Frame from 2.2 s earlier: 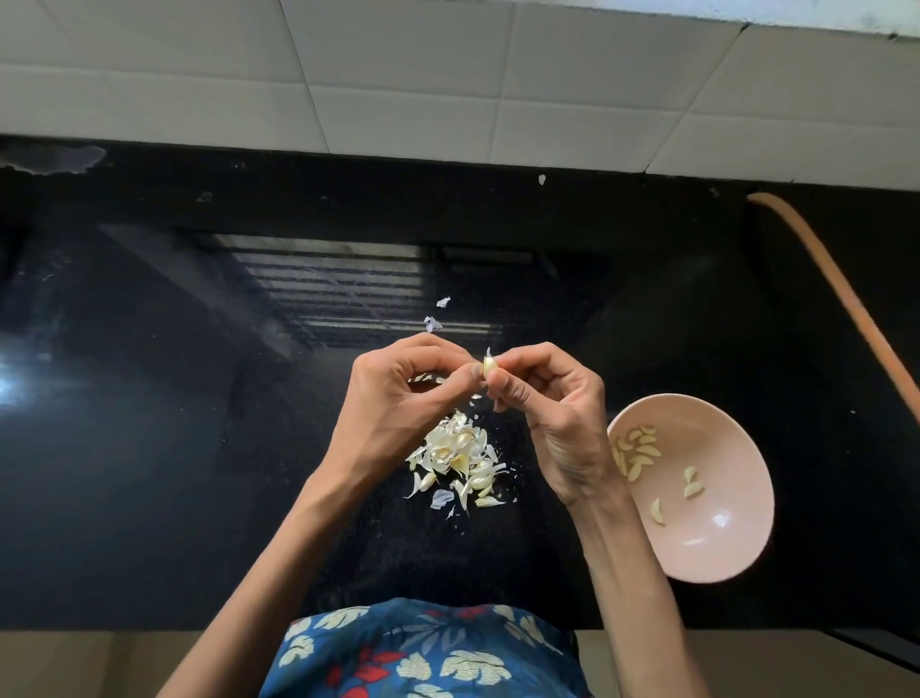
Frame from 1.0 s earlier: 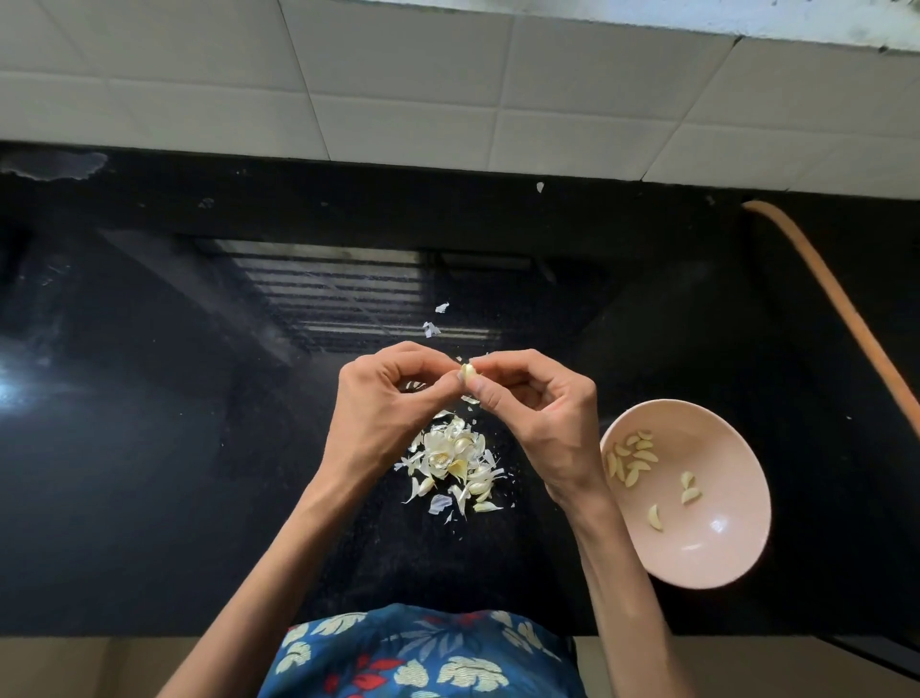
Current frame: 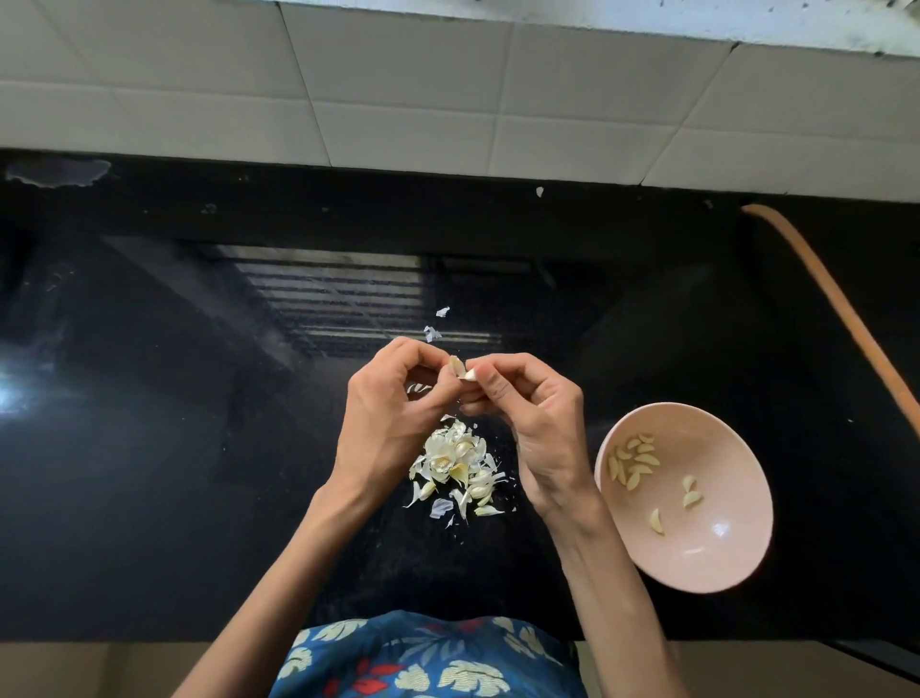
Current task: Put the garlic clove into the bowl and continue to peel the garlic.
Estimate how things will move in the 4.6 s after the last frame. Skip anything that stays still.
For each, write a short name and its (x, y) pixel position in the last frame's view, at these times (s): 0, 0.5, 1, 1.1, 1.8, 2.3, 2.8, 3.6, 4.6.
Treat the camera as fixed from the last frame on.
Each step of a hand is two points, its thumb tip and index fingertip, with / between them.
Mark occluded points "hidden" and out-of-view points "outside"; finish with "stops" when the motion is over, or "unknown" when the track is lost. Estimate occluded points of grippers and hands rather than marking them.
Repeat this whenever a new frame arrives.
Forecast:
garlic clove: (469, 374) (477, 358) (474, 359) (473, 363) (472, 369) (488, 364) (475, 365) (475, 375) (470, 378)
left hand: (459, 365)/(453, 376) (430, 358)/(442, 359) (450, 351)/(459, 356) (459, 362)/(461, 360) (453, 366)/(459, 373) (406, 350)/(414, 357) (445, 359)/(436, 372) (461, 381)/(468, 373) (457, 376)/(457, 377)
right hand: (481, 369)/(470, 369) (483, 365)/(477, 349) (483, 367)/(479, 352) (482, 367)/(477, 356) (479, 367)/(471, 359) (494, 369)/(487, 350) (483, 373)/(484, 356) (485, 367)/(478, 368) (483, 369)/(480, 372)

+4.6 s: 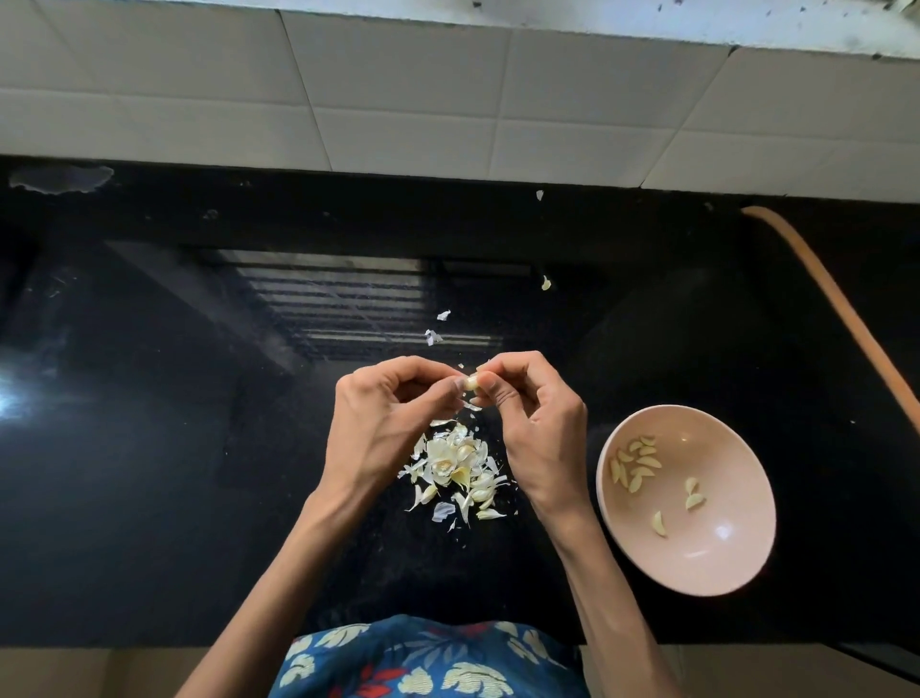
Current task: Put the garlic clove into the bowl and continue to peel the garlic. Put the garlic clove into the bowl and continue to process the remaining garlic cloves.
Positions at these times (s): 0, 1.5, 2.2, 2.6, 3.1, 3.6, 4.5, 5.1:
garlic clove: (471, 381) (472, 384) (493, 398) (640, 470) (641, 496) (641, 520) stops
garlic clove: (428, 494) (428, 494) (428, 494) (428, 494) (428, 494) (427, 495) (476, 523) hidden
left hand: (458, 380)/(458, 380) (462, 379)/(460, 378) (418, 352)/(412, 361) (412, 399)/(429, 395) (375, 438)/(390, 432) (435, 501)/(429, 493) (403, 449)/(403, 445) (412, 438)/(415, 437)
right hand: (484, 373)/(481, 375) (481, 381)/(494, 345) (498, 404)/(527, 354) (647, 480)/(646, 444) (669, 485)/(692, 469) (518, 479)/(517, 467) (468, 531)/(471, 524) (466, 539)/(465, 552)

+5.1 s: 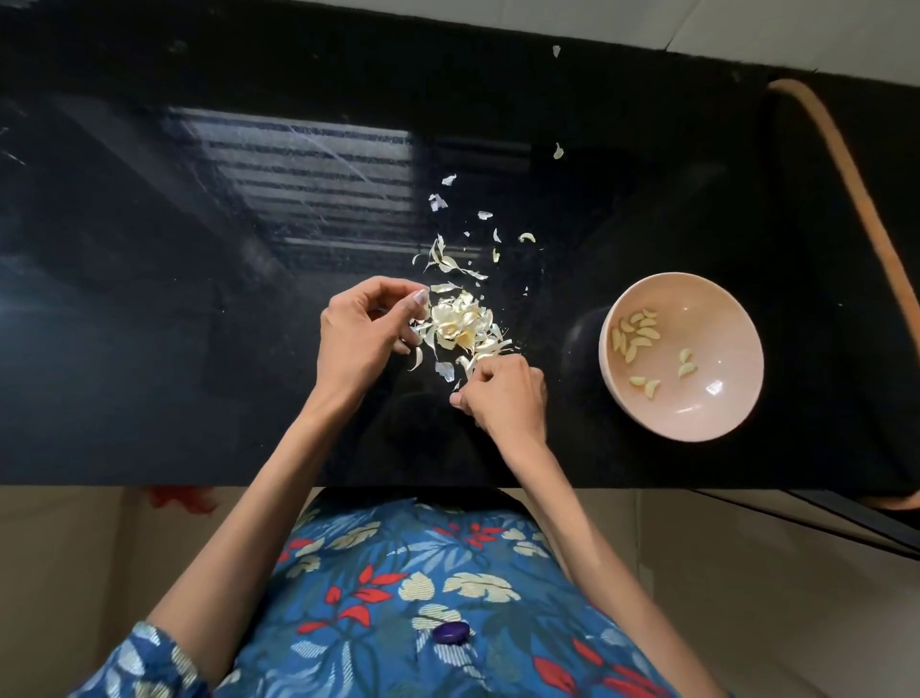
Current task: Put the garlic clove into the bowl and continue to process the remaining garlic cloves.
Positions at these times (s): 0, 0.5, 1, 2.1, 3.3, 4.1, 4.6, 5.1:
garlic clove: hidden hidden hidden (463, 313) (474, 295) (476, 290) (481, 293) (493, 291)
left hand: (421, 292)/(423, 294) (446, 297)/(446, 297) (454, 311)/(460, 306) (454, 325)/(451, 328) (469, 293)/(470, 285) (473, 288)/(469, 283) (472, 293)/(468, 298) (438, 272)/(448, 272)
right hand: (470, 398)/(469, 407) (467, 387)/(468, 399) (460, 395)/(462, 396) (470, 312)/(477, 318) (486, 298)/(485, 296) (481, 304)/(488, 285) (483, 294)/(489, 284) (501, 297)/(506, 281)

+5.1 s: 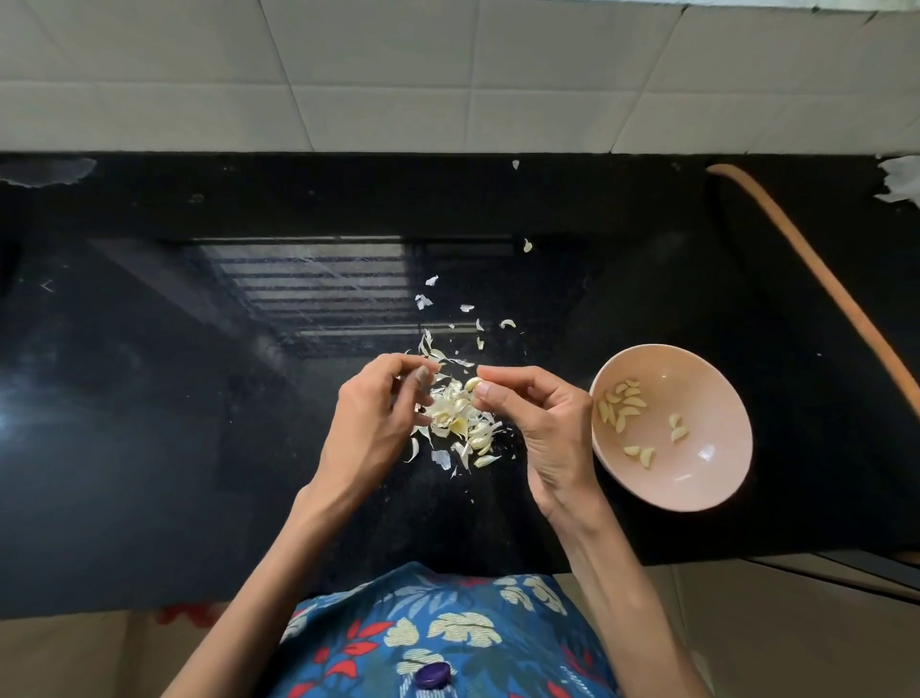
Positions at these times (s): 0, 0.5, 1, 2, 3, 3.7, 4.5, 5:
garlic clove: (473, 384) (466, 374) (455, 380) (459, 374) (502, 356) (466, 370) (464, 375) (476, 368)
left hand: (423, 371)/(432, 369) (436, 358)/(441, 375) (452, 376)/(457, 380) (452, 376)/(455, 384) (436, 379)/(451, 381) (460, 371)/(457, 373) (450, 372)/(448, 381) (445, 364)/(427, 379)
right hand: (480, 390)/(483, 374) (473, 389)/(477, 375) (454, 388)/(460, 367) (462, 384)/(466, 364) (503, 360)/(489, 356) (470, 376)/(476, 368) (470, 377)/(474, 368) (476, 377)/(465, 361)

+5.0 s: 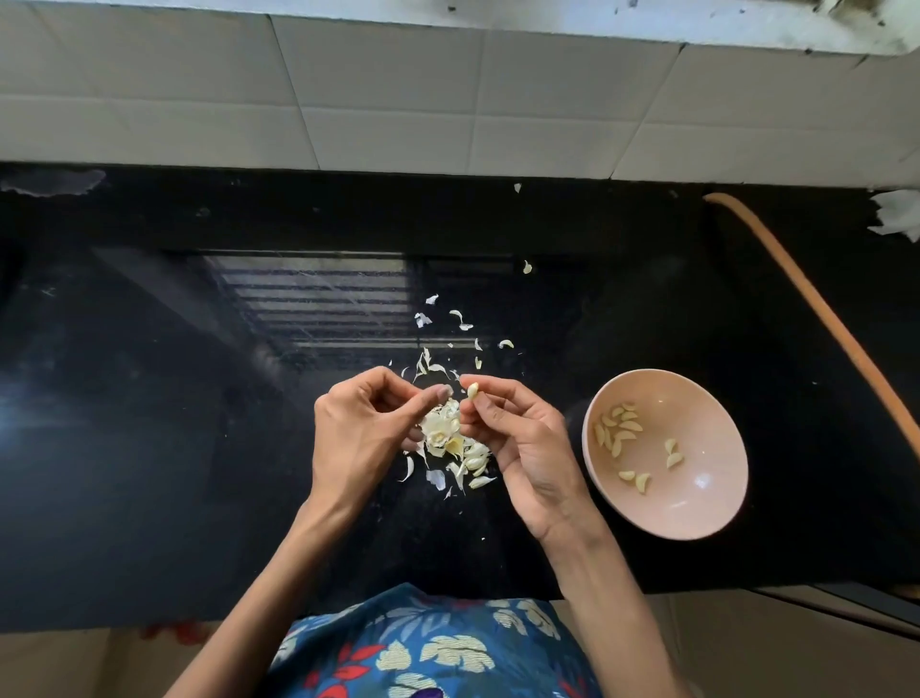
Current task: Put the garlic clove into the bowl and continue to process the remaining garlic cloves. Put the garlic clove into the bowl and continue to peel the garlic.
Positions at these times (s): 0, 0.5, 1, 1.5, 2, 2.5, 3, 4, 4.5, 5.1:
garlic clove: (473, 390) (474, 387) (462, 387) (458, 395) (462, 401) (468, 405) (508, 416) (632, 476) stops
left hand: (443, 385)/(424, 400) (434, 368)/(453, 392) (451, 392)/(450, 394) (448, 398)/(447, 402) (446, 395)/(444, 397) (419, 371)/(412, 371) (422, 374)/(409, 375) (395, 418)/(413, 410) (386, 425)/(401, 412) (442, 425)/(444, 407)
right hand: (473, 399)/(462, 383) (477, 397)/(469, 381) (470, 389)/(469, 380) (466, 394)/(462, 381) (471, 398)/(462, 387) (475, 411)/(479, 372) (506, 429)/(518, 378) (526, 423)/(511, 409) (459, 426)/(446, 421) (454, 432)/(462, 403)

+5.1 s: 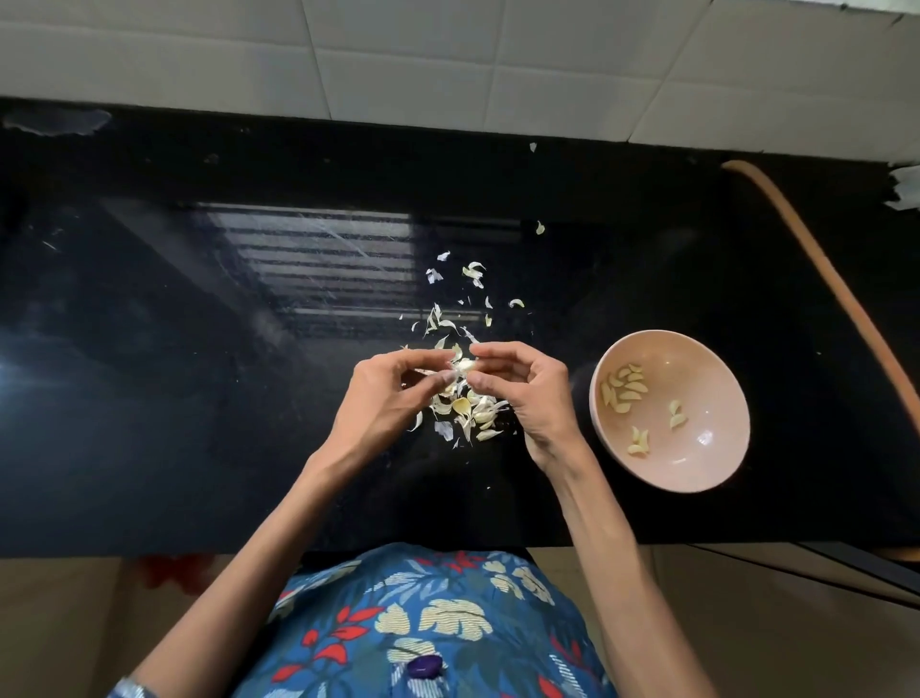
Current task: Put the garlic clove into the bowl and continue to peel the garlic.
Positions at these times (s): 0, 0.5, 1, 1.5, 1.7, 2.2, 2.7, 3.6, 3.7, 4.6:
garlic clove: (464, 367) (466, 358) (463, 368) (455, 380) (455, 387) (454, 373) hidden hidden hidden (462, 404)
left hand: (454, 373)/(456, 357) (460, 373)/(455, 367) (458, 368)/(461, 373) (454, 381)/(458, 380) (456, 389)/(459, 391) (454, 383)/(458, 381) (414, 365)/(424, 367) (403, 357)/(416, 358) (402, 357)/(414, 358) (457, 404)/(462, 396)
right hand: (465, 381)/(474, 354) (467, 375)/(466, 352) (457, 382)/(465, 365) (450, 391)/(461, 374) (451, 393)/(463, 383) (455, 378)/(457, 373) (445, 478)/(442, 473) (450, 483)/(445, 482) (449, 481)/(444, 479) (465, 415)/(463, 400)

